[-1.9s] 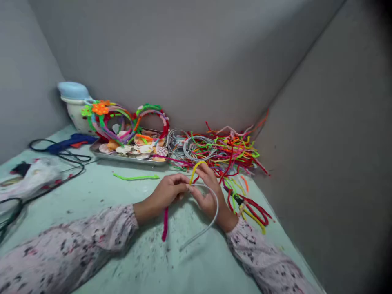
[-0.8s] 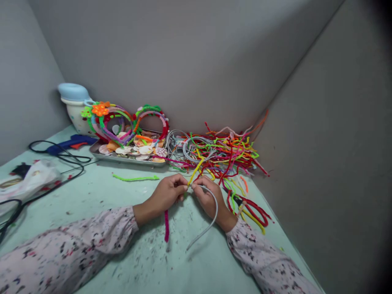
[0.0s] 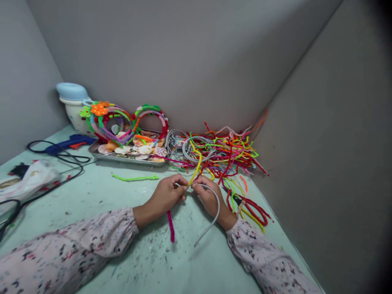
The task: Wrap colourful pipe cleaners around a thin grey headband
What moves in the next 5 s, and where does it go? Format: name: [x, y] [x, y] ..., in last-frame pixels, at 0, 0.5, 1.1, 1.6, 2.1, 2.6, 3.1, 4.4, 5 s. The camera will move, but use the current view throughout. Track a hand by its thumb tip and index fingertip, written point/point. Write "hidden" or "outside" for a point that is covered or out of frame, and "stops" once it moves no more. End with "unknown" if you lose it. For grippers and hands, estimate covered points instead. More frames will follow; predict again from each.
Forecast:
yellow pipe cleaner: [200, 159] [199, 160] [198, 161] [201, 162] [203, 162] [206, 162] [204, 160] [210, 208] [216, 224]
left hand: [188, 188]/[189, 187] [190, 186]/[190, 186] [189, 183]/[186, 190] [191, 186]/[187, 193] stops

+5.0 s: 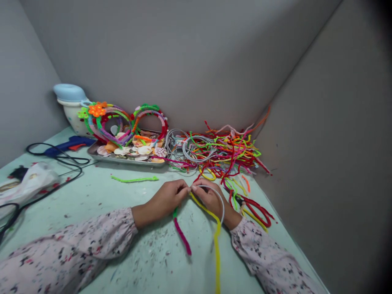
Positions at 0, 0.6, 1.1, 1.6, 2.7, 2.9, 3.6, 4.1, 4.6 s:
yellow pipe cleaner: [218, 225] [214, 225] [213, 227] [210, 226] [210, 221] [209, 221] [221, 231] stops

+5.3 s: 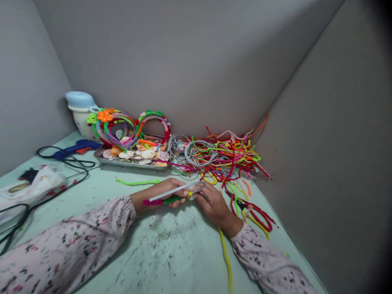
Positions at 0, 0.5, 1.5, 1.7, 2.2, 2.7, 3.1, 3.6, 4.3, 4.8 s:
grey headband partly wrapped in pink and green: [194, 191] [194, 192] [194, 185] [194, 183] [194, 187] [193, 192] [192, 193] [192, 191] stops
yellow pipe cleaner: [220, 233] [220, 234] [218, 221] [217, 219] [213, 221] stops
left hand: [189, 196]/[186, 198] [187, 198]/[187, 199] [188, 186]/[188, 187] [187, 185]/[186, 185] [188, 187]/[188, 188] stops
right hand: [196, 195]/[191, 194] [195, 195]/[192, 196] [204, 182]/[201, 182] [205, 181]/[198, 188] [200, 183]/[191, 190] [196, 189]/[189, 187] [196, 189]/[189, 188] [197, 189]/[196, 191] stops

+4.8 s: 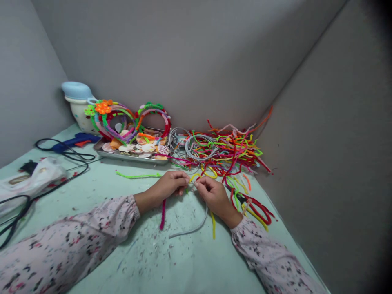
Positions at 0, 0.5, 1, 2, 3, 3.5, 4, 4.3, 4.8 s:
grey headband partly wrapped in pink and green: [192, 185] [193, 185] [192, 185] [192, 186] [193, 187] [191, 175] [191, 175] [194, 180] [194, 185]
yellow pipe cleaner: [212, 214] [212, 214] [212, 213] [212, 167] [218, 170] [210, 159] [205, 157] [207, 162] [208, 165]
left hand: [190, 182]/[190, 184] [191, 181]/[191, 184] [190, 183]/[191, 182] [191, 183]/[192, 184] [191, 186]/[193, 186] [185, 176]/[186, 174] [187, 175]/[186, 174] [191, 181]/[192, 180] [193, 186]/[194, 187]
right hand: [197, 184]/[197, 188] [198, 183]/[197, 188] [197, 184]/[196, 188] [201, 182]/[195, 174] [214, 172]/[213, 162] [246, 166]/[235, 163] [240, 159]/[244, 152] [200, 179]/[196, 176] [197, 181]/[195, 182]

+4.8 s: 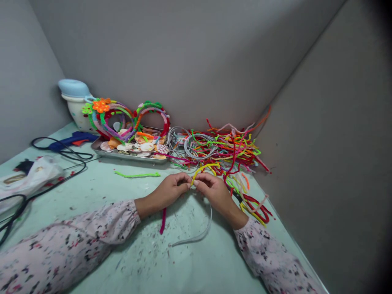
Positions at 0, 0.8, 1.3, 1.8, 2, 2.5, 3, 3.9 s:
yellow pipe cleaner: [207, 166] [209, 167] [210, 173] [212, 178] [213, 178] [215, 181] [217, 182] [220, 183]
right hand: [196, 181]/[194, 182] [197, 183]/[193, 181] [196, 185]/[193, 185] [195, 185]/[195, 190] [196, 185]/[194, 187] [197, 188]/[194, 186] [197, 189]/[196, 188] [196, 190]/[193, 186]

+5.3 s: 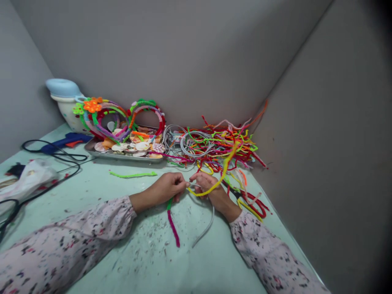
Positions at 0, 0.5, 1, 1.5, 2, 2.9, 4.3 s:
yellow pipe cleaner: [219, 181] [224, 191] [217, 174] [211, 174] [215, 176] [211, 204] [198, 196]
right hand: [197, 177]/[193, 182] [214, 163]/[208, 159] [191, 182]/[190, 179] [195, 180]/[193, 184] [196, 178]/[193, 181] [199, 177]/[196, 177] [193, 187]/[190, 188]

